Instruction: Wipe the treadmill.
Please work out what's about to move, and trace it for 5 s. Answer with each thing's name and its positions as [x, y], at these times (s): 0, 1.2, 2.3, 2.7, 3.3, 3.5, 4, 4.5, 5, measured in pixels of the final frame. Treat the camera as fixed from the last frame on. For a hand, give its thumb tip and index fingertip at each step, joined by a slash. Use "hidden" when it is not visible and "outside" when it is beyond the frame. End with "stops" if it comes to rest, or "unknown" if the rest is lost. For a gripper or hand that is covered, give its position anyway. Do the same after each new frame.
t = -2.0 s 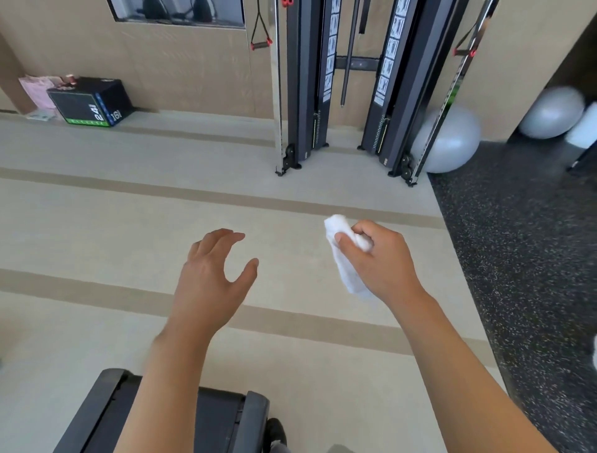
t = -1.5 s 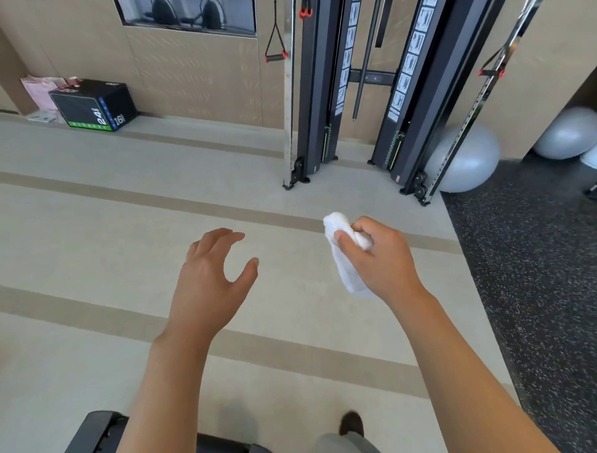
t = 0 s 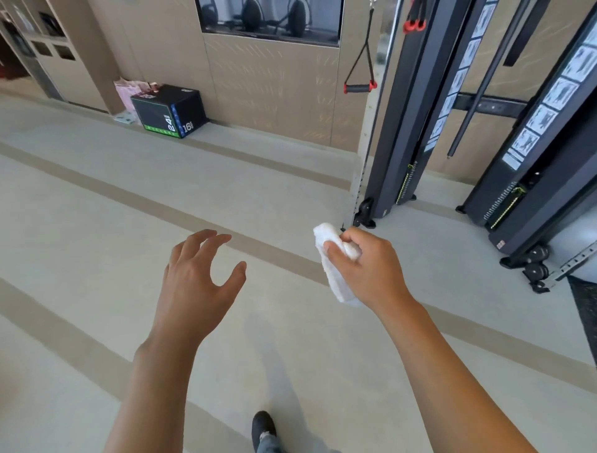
white towel: [335, 262] [234, 122] [183, 81] [161, 73] [177, 56] [183, 55] [182, 53] [159, 44] [150, 39]
left hand: [241, 264]/[229, 238] [185, 130]/[176, 120] [139, 86]/[133, 81] [122, 80]/[115, 75] [145, 62]/[140, 58] [155, 58]/[150, 54] [158, 52]/[154, 52] [137, 42]/[134, 42] [128, 39]/[125, 39]
right hand: [331, 246]/[344, 257] [230, 113]/[239, 119] [179, 74]/[186, 78] [157, 67]/[164, 70] [173, 51]/[179, 54] [180, 50]/[186, 53] [179, 49]/[184, 50] [156, 40]/[161, 42] [147, 36]/[152, 38]

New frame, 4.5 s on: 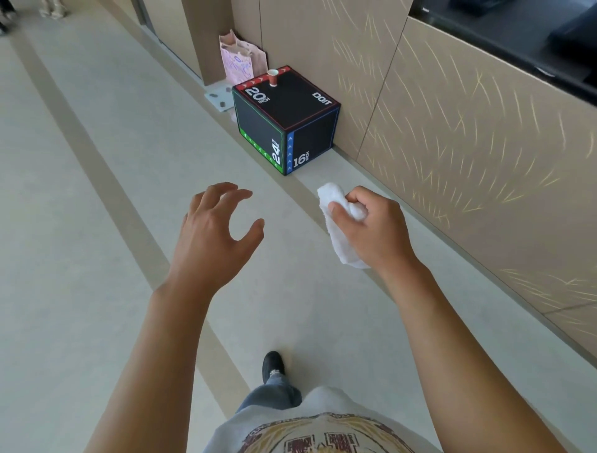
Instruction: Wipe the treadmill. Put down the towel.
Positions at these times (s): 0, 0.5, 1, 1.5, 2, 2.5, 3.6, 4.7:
white towel: [341, 225] [309, 140] [332, 65] [334, 37] [304, 15] [297, 6] [290, 2] [284, 90]
left hand: [259, 221]/[250, 195] [238, 136]/[231, 121] [280, 65]/[270, 54] [289, 30]/[280, 24] [265, 10]/[260, 5] outside outside [278, 85]/[282, 82]
right hand: [335, 206]/[351, 219] [303, 125]/[316, 134] [329, 52]/[339, 62] [331, 27]/[339, 34] [301, 7]/[309, 13] outside/[301, 4] outside/[293, 2] [286, 86]/[287, 90]

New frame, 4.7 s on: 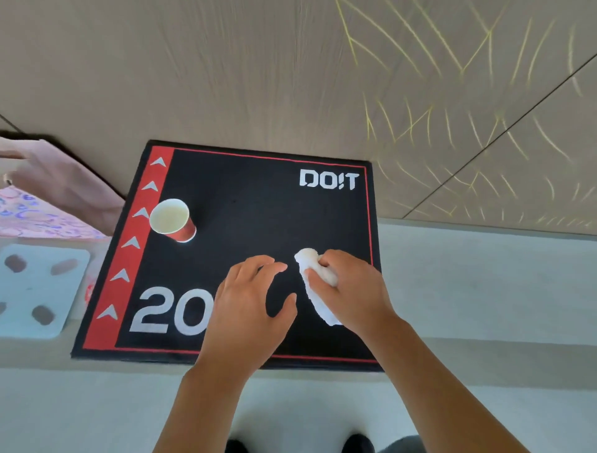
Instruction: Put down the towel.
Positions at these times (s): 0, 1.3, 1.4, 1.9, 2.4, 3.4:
white towel: [317, 285] [333, 274] [334, 263] [333, 254] [328, 257] [319, 246]
left hand: [292, 296]/[285, 267] [319, 277]/[317, 265] [315, 276]/[316, 260] [345, 293]/[340, 272] [296, 283]/[310, 273] [317, 282]/[320, 265]
right hand: [311, 267]/[321, 276] [339, 251]/[346, 252] [350, 238]/[355, 243] [343, 246]/[353, 242] [354, 252]/[355, 245] [327, 267]/[326, 239]

